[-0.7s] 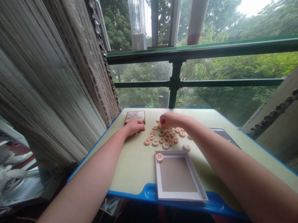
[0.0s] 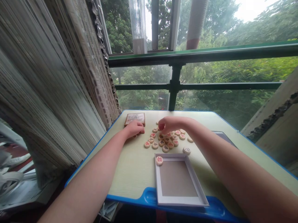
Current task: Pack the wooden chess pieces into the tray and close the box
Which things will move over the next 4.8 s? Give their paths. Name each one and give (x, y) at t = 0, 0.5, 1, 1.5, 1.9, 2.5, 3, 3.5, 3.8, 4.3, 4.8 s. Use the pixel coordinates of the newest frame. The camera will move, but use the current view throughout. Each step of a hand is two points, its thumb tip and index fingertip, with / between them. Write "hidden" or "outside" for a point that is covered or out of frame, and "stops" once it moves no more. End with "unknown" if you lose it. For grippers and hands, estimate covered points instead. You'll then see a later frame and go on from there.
right hand: (165, 135)/(162, 132) (164, 139)/(158, 135) (168, 127)/(167, 122) (173, 130)/(167, 126) (165, 132)/(161, 129) (180, 125)/(180, 124) (179, 128)/(179, 129) (179, 130)/(178, 129) (179, 129)/(177, 129) (183, 131)/(179, 131) (186, 138)/(183, 136)

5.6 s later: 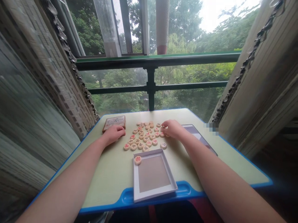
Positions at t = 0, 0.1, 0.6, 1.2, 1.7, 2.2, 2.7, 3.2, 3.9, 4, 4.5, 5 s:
round wooden chess piece: (166, 134) (166, 134) (167, 134) (167, 131) (166, 128) hidden hidden hidden hidden hidden hidden hidden
right hand: (163, 129)/(162, 126) (163, 129)/(161, 127) (168, 134)/(165, 132) (170, 132)/(166, 131) (167, 126)/(162, 125) (159, 125)/(157, 125) (152, 124)/(153, 125) (153, 125)/(150, 124) (152, 123)/(149, 123) (147, 124)/(146, 125) (148, 126)/(148, 123) (148, 124)/(143, 124)

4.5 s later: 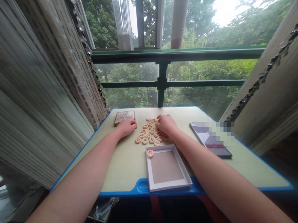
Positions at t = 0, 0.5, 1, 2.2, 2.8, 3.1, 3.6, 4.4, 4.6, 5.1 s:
round wooden chess piece with red character: hidden hidden hidden hidden (157, 125) (159, 124) (154, 122) (156, 123) (148, 140) (148, 151)
left hand: (135, 125)/(136, 128) (135, 125)/(136, 128) (135, 125)/(136, 128) (135, 126)/(136, 128) (135, 125)/(136, 128) (135, 125)/(136, 128) (149, 137)/(145, 139) (145, 145)/(141, 147) (143, 144)/(138, 146) (143, 145)/(138, 146)
right hand: (159, 122)/(157, 119) (159, 120)/(154, 119) (154, 124)/(152, 124) (157, 120)/(156, 122) (155, 124)/(155, 125) (157, 123)/(157, 122) (154, 123)/(152, 120) (155, 124)/(153, 122) (148, 141)/(148, 137) (152, 155)/(151, 152)

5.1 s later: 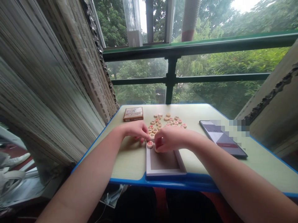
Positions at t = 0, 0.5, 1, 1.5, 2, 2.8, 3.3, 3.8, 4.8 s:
round wooden chess piece with red character: (156, 145) (155, 145) (150, 142) (149, 142) (157, 147) stops
round wooden chess piece with red character: hidden hidden hidden hidden hidden hidden hidden (178, 125) (163, 129)
left hand: (150, 140)/(146, 141) (150, 141)/(148, 143) (147, 141)/(148, 142) (146, 141)/(147, 141) (147, 143)/(148, 142) (153, 139)/(150, 140) (152, 142)/(155, 141) (151, 140)/(151, 143) (150, 139)/(149, 140)
right hand: (160, 150)/(159, 147) (157, 149)/(156, 145) (153, 145)/(153, 142) (152, 145)/(150, 144) (161, 145)/(157, 136) (189, 117)/(185, 118) (179, 122)/(178, 122) (179, 123)/(175, 121) (162, 130)/(161, 127)

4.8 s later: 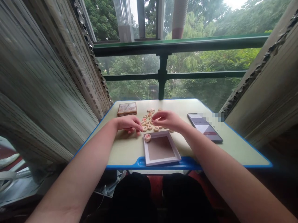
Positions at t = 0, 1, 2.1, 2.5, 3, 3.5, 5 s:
round wooden chess piece with red character: (154, 121) (151, 133) (153, 150) (152, 148) (150, 144) stops
left hand: (142, 130)/(142, 132) (146, 135)/(143, 137) stops
right hand: (153, 122)/(152, 119) (156, 136)/(150, 134) (154, 148)/(156, 144) (156, 152)/(156, 148) (152, 145)/(158, 142) (150, 145)/(157, 142) (150, 137)/(150, 136)

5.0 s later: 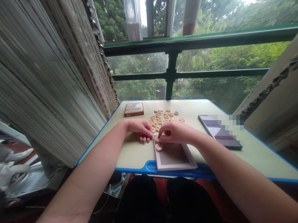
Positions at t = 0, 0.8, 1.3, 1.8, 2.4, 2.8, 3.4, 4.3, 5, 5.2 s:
left hand: (153, 137)/(151, 138) (148, 116)/(146, 118) (148, 117)/(147, 119) (153, 117)/(152, 118) (154, 136)/(151, 138) stops
right hand: (160, 140)/(160, 138) (181, 115)/(177, 115) (185, 117)/(181, 117) (177, 117)/(174, 115) (180, 118)/(177, 116) (176, 120)/(174, 121) (175, 120)/(173, 119) (177, 121)/(173, 120) (175, 118)/(173, 117) (167, 128)/(164, 124)

